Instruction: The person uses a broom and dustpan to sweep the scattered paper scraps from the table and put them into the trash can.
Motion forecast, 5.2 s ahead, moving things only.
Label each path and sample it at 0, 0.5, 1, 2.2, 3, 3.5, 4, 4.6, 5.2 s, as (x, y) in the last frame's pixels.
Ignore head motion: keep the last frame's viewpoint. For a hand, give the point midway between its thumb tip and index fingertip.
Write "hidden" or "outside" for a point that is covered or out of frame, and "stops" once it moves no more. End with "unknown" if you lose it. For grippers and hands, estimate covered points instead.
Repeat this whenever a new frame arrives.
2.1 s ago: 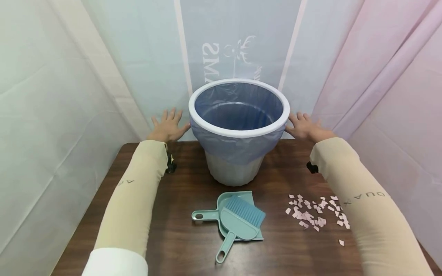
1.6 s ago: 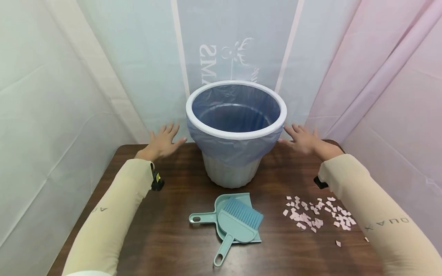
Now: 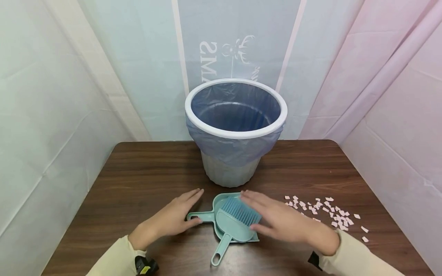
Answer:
small teal hand broom: (235, 223) (235, 223) (235, 220) (238, 214) (247, 198) (253, 197) (277, 183) (305, 188) (305, 201)
left hand: (205, 206) (211, 215) (213, 218) stops
right hand: (249, 214) (224, 254) (217, 262) (223, 234) (252, 191) (260, 186) (287, 175) (319, 175) (314, 186)

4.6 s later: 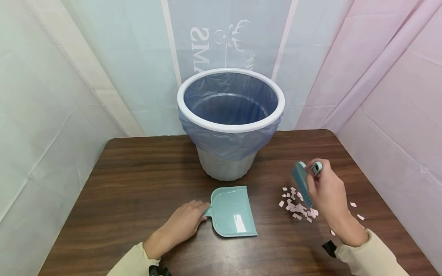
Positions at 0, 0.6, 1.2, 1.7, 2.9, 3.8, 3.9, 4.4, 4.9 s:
small teal hand broom: (303, 181) (303, 193) (289, 194) (285, 189) (276, 186) (287, 204) (286, 207) (284, 203) (291, 186)
pile of pink paper scraps: (296, 206) (293, 204) (284, 203) (276, 203) (278, 205) (282, 210) stops
right hand: (317, 168) (312, 179) (298, 179) (297, 173) (286, 187) (298, 194) (297, 196) (294, 192) (307, 171)

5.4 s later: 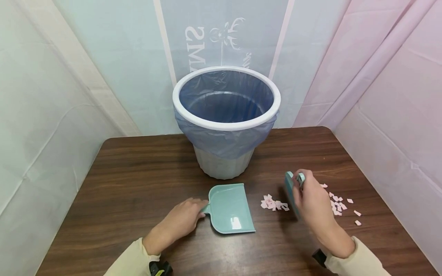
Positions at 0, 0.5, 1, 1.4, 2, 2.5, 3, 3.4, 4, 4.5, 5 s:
small teal hand broom: (292, 192) (279, 191) (266, 201) (254, 203) (243, 201) (255, 196) (272, 196) (283, 197) (292, 197) stops
mint green dustpan: (226, 209) (226, 209) (226, 209) (226, 209) (226, 209) (226, 209) (226, 209) (226, 209) (225, 210) (221, 210) (208, 206)
pile of pink paper scraps: (274, 204) (270, 204) (256, 205) (246, 207) (232, 210) (231, 210) (231, 210) (231, 210) (231, 210) (227, 210) (215, 206)
left hand: (209, 213) (208, 214) (209, 213) (209, 212) (209, 211) (209, 212) (209, 212) (209, 213) (209, 212) (203, 213) (189, 211)
right hand: (302, 180) (285, 187) (270, 188) (259, 188) (250, 188) (265, 180) (283, 181) (297, 180) (305, 180) stops

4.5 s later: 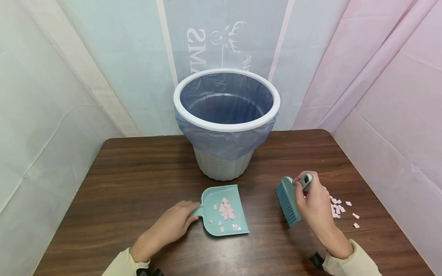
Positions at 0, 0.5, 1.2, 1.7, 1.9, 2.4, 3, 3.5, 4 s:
mint green dustpan: (220, 211) (207, 207) (175, 198) (152, 183) (142, 175) (122, 152) (113, 116) (133, 85) (167, 71)
pile of pink paper scraps: (226, 211) (214, 207) (184, 197) (161, 181) (152, 173) (134, 150) (126, 112) (145, 84) (178, 72)
left hand: (202, 213) (188, 212) (154, 205) (127, 192) (117, 185) (90, 162) (78, 124) (95, 89) (132, 67)

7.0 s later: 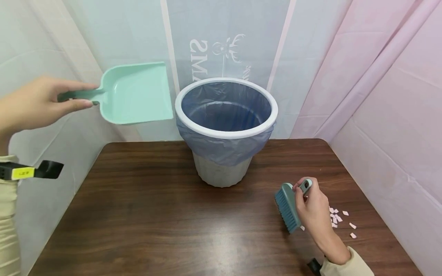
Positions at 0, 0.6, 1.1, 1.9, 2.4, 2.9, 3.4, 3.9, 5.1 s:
small teal hand broom: (291, 204) (291, 204) (292, 204) (292, 204) (292, 203) (292, 203) (291, 203) (291, 203) (323, 198)
mint green dustpan: (131, 94) (120, 134) (135, 171) (152, 206) (172, 218) (201, 222) (210, 224) (216, 229) (219, 225)
left hand: (93, 94) (82, 136) (102, 173) (124, 208) (148, 219) (181, 224) (191, 225) (197, 228) (200, 225)
right hand: (304, 188) (304, 188) (305, 188) (306, 187) (306, 187) (306, 187) (305, 186) (303, 187) (341, 184)

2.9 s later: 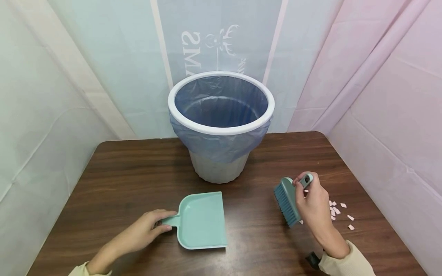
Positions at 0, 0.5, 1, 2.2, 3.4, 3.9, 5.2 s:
small teal hand broom: (290, 199) (289, 199) (289, 199) (322, 193) (309, 201) (300, 200) (288, 202)
mint green dustpan: (198, 221) (208, 222) (213, 227) (217, 223) (217, 223) hidden (217, 223)
pile of pink paper scraps: (334, 209) (334, 209) (334, 209) (334, 209) (299, 207) (285, 210) (284, 214)
left hand: (177, 223) (188, 224) (194, 227) (197, 224) (197, 225) unknown
right hand: (304, 182) (303, 182) (302, 183) (340, 178) (322, 186) (317, 183) (300, 202)

